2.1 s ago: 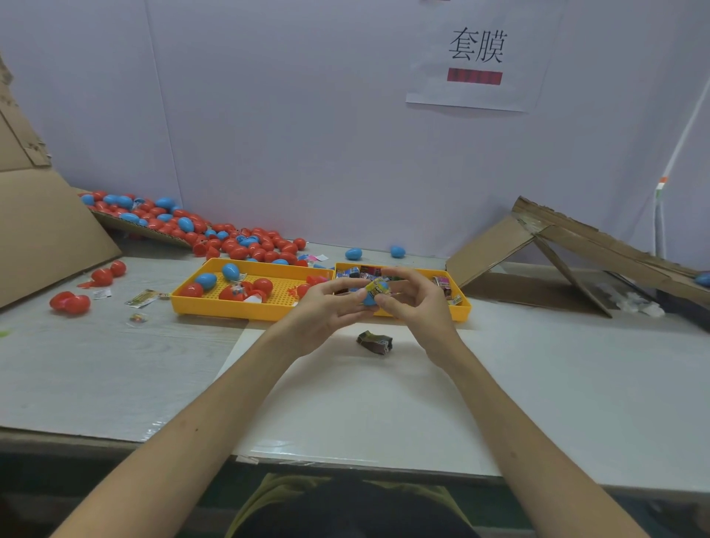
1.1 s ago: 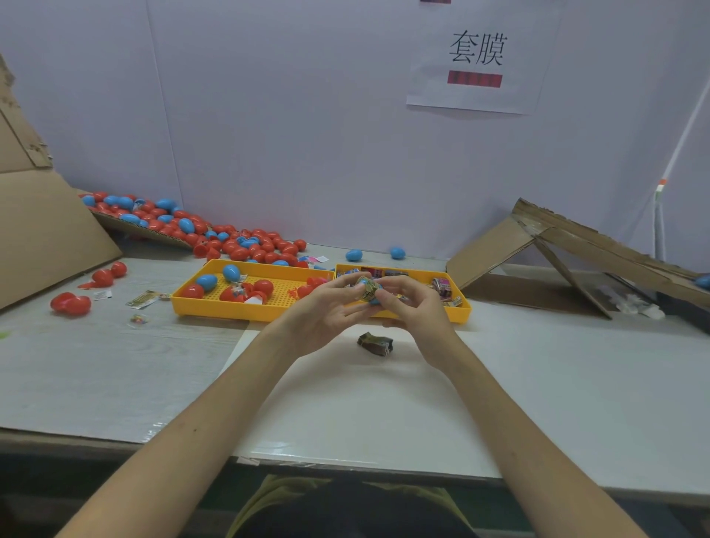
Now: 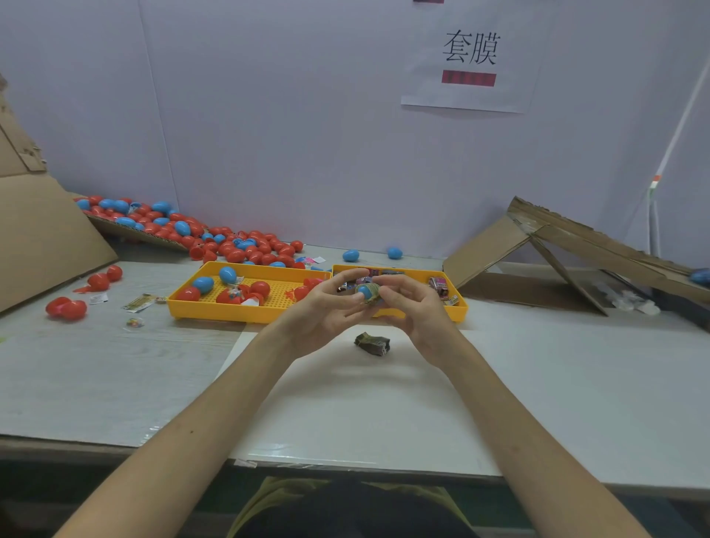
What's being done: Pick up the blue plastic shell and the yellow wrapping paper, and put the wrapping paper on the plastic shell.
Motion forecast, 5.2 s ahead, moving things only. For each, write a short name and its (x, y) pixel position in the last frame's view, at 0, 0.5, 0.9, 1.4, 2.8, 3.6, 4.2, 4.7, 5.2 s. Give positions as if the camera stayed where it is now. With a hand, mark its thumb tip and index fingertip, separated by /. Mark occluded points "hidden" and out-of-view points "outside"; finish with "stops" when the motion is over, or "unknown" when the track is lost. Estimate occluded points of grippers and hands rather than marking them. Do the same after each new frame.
blue plastic egg shell: (367, 292) (367, 300) (371, 300) (372, 306) (376, 304) (369, 290) stops
yellow wrapping sleeve: (372, 292) (369, 295) (371, 298) (372, 307) (376, 301) (376, 291) (374, 288) stops
left hand: (366, 297)/(375, 273) (372, 316)/(381, 283) (376, 309)/(382, 281) (382, 324)/(386, 288) (380, 315)/(388, 285) (370, 284)/(384, 276) (366, 280)/(377, 272) (367, 274)/(384, 272) (365, 276)/(378, 279)
right hand: (382, 288)/(370, 280) (375, 287)/(366, 283) (376, 289)/(369, 282) (373, 294)/(369, 289) (380, 289)/(371, 288) (381, 286)/(369, 278) (381, 286)/(371, 281) (382, 286)/(380, 293) (380, 288)/(381, 286)

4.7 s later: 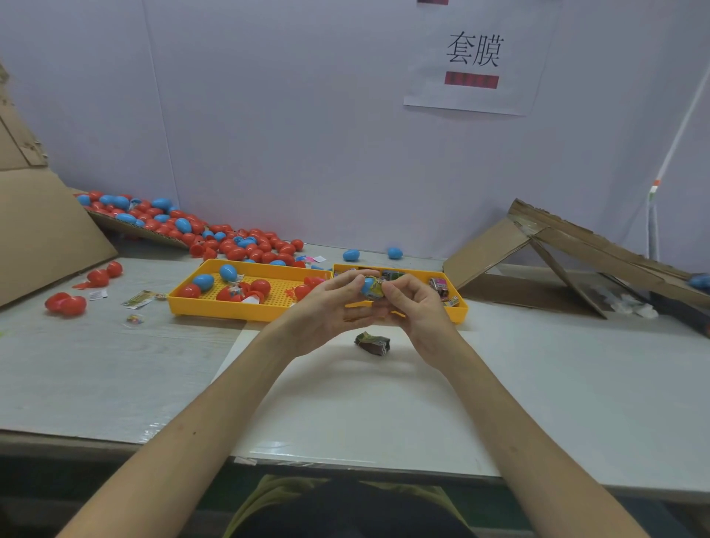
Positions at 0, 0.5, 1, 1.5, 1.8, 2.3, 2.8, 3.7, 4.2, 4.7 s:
blue plastic egg shell: (369, 287) (370, 288) (368, 289) (367, 288) (369, 289) (370, 290) (368, 285) (369, 290) (376, 298) (378, 306)
left hand: (368, 274)/(386, 272) (367, 276)/(379, 279) (368, 282)/(372, 268) (367, 280)/(371, 271) (367, 280)/(374, 273) (366, 280)/(376, 275) (363, 271)/(379, 279) (365, 275)/(378, 274) (376, 293)/(377, 274) (383, 306)/(383, 281)

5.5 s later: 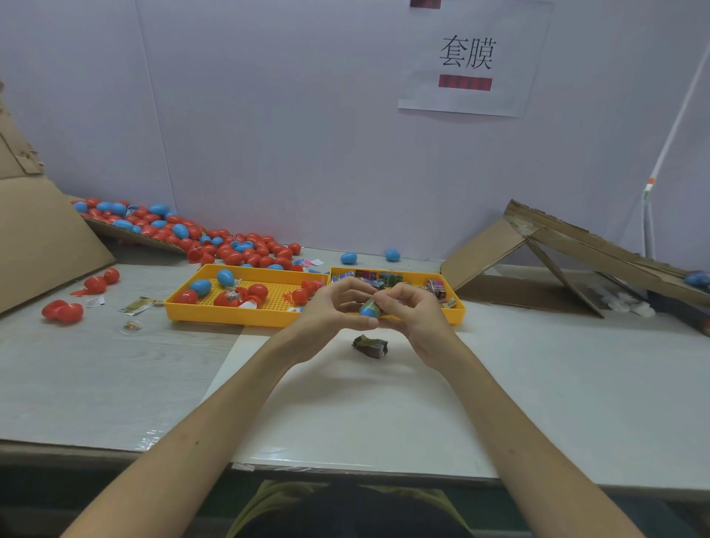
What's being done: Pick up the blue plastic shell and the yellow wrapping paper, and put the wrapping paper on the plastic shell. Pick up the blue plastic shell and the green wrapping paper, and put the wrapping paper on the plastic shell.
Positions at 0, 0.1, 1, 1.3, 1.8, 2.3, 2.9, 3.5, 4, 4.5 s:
blue plastic egg shell: (369, 311) (370, 309) (508, 184) hidden hidden hidden hidden hidden hidden hidden
yellow wrapping sleeve: (373, 305) (373, 303) (513, 183) hidden hidden hidden hidden hidden hidden hidden
green wrapping sleeve: hidden hidden hidden hidden hidden (373, 341) (375, 337) (389, 327) (396, 324) (398, 323)
left hand: (378, 324)/(377, 296) (380, 322)/(378, 294) (368, 351)/(385, 338) (370, 353)/(383, 322) (368, 352)/(374, 322) (367, 352)/(374, 329) (365, 351)/(375, 327) (364, 348)/(375, 329) (310, 277)/(319, 272) (235, 277)/(220, 267)
right hand: (376, 295)/(374, 302) (379, 290)/(376, 300) (506, 196)/(485, 200) (420, 273)/(411, 268) (391, 346)/(373, 339) (388, 346)/(382, 338) (387, 349)/(371, 332) (396, 329)/(393, 329) (400, 321)/(398, 319) (404, 316)/(401, 315)

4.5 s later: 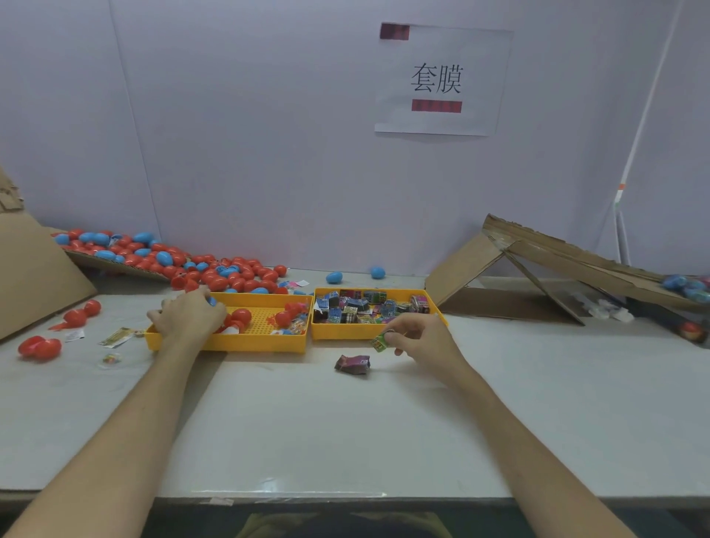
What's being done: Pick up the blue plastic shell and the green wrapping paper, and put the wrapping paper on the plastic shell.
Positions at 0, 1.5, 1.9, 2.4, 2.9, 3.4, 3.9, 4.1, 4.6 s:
green wrapping sleeve: (380, 342) (382, 346) (375, 337) (368, 308) (362, 312) (357, 304) (367, 308) stops
blue plastic egg shell: hidden (251, 302) (305, 265) (335, 279) (320, 277) (326, 295) (345, 303) (347, 305) (344, 309)
left hand: (218, 303)/(203, 294) (258, 301)/(253, 295) (307, 276)/(308, 256) (339, 286)/(348, 267) (323, 278)/(331, 268) (331, 284)/(330, 286) (348, 304)/(355, 286) (353, 308)/(352, 287) (361, 315)/(358, 300)
right hand: (386, 335)/(383, 334) (381, 344)/(380, 340) (377, 332)/(381, 326) (367, 301)/(363, 298) (359, 308)/(366, 305) (356, 304)/(358, 283) (365, 296)/(371, 276) (365, 296)/(372, 275) (366, 295)/(369, 292)

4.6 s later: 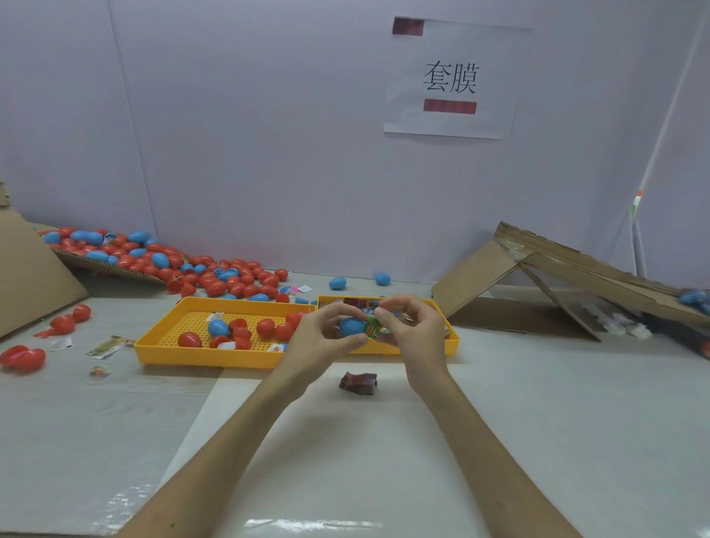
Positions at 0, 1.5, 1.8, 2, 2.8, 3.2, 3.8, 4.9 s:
green wrapping sleeve: (374, 325) (364, 328) (365, 331) (363, 329) (360, 319) (361, 318) (350, 321) (355, 323)
left hand: (369, 332)/(367, 315) (356, 325)/(356, 315) (357, 328)/(358, 319) (353, 324)/(355, 318) (353, 311)/(358, 317) (355, 312)/(358, 319) (342, 299)/(352, 321) (352, 309)/(362, 317)
right hand: (375, 309)/(379, 306) (380, 314)/(365, 310) (392, 316)/(375, 311) (409, 313)/(390, 310) (355, 320)/(364, 307) (354, 323)/(364, 303) (354, 325)/(352, 318) (358, 320)/(357, 315)

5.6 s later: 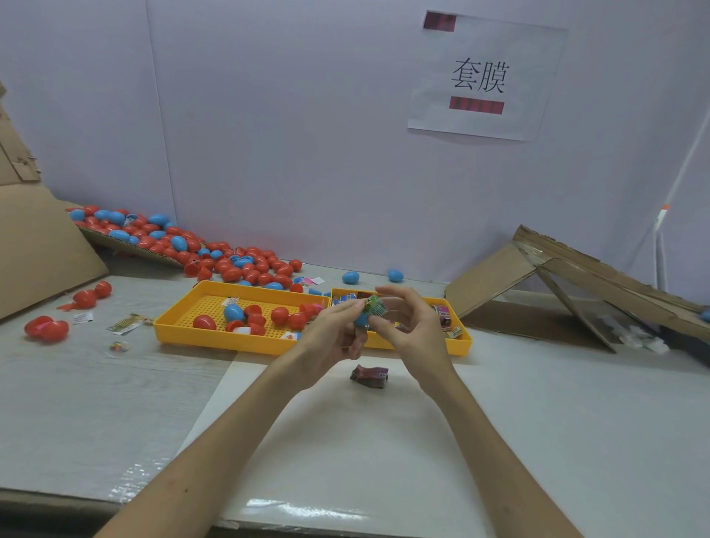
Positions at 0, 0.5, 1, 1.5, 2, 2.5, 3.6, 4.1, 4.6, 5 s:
green wrapping sleeve: (374, 305) (370, 311) (362, 306) (364, 307) (377, 309) (382, 314) (382, 322) (377, 317) stops
blue plastic egg shell: (363, 316) (364, 317) (369, 308) (370, 306) (374, 309) (382, 317) (382, 326) (377, 317) stops
left hand: (366, 298)/(380, 315) (374, 297)/(394, 317) (360, 299)/(376, 305) (358, 302)/(378, 299) (373, 308)/(388, 298) (383, 322)/(386, 298) (383, 336)/(379, 300) (387, 328)/(377, 292) (378, 305)/(386, 294) (374, 306)/(382, 295)
right hand: (367, 315)/(376, 288) (361, 320)/(373, 289) (366, 311)/(372, 295) (374, 308)/(371, 293) (387, 301)/(380, 297) (390, 300)/(382, 306) (383, 302)/(375, 303) (385, 300)/(377, 296) (384, 299)/(373, 292) (385, 301)/(368, 294)

